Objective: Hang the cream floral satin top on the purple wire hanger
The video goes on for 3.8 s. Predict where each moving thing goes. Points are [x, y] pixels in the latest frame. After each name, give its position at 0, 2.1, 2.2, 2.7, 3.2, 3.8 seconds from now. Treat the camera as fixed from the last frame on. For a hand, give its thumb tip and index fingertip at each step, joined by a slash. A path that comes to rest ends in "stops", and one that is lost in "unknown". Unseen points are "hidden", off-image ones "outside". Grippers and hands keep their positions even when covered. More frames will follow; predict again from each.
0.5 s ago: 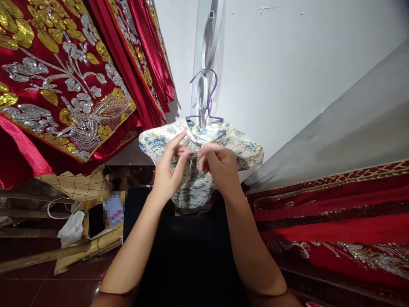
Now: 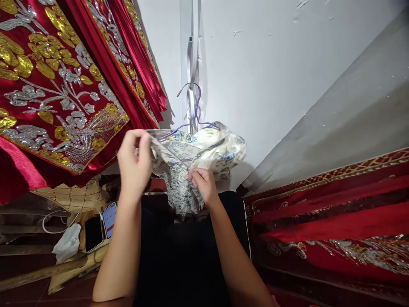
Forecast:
cream floral satin top: [194, 166] [195, 214] [198, 211] [175, 194] [186, 187] [197, 178]
purple wire hanger: [195, 125] [195, 125] [195, 125] [195, 125] [199, 135] [201, 132]
left hand: [148, 138]/[150, 140] [198, 199]/[200, 206] [191, 204]/[185, 206] [148, 194]/[140, 201] [147, 163]/[147, 166] [152, 150]/[161, 145]
right hand: [190, 171]/[189, 180] [196, 193]/[197, 199] [201, 191]/[204, 195] [201, 163]/[193, 151] [216, 170]/[208, 167] [242, 153]/[246, 138]

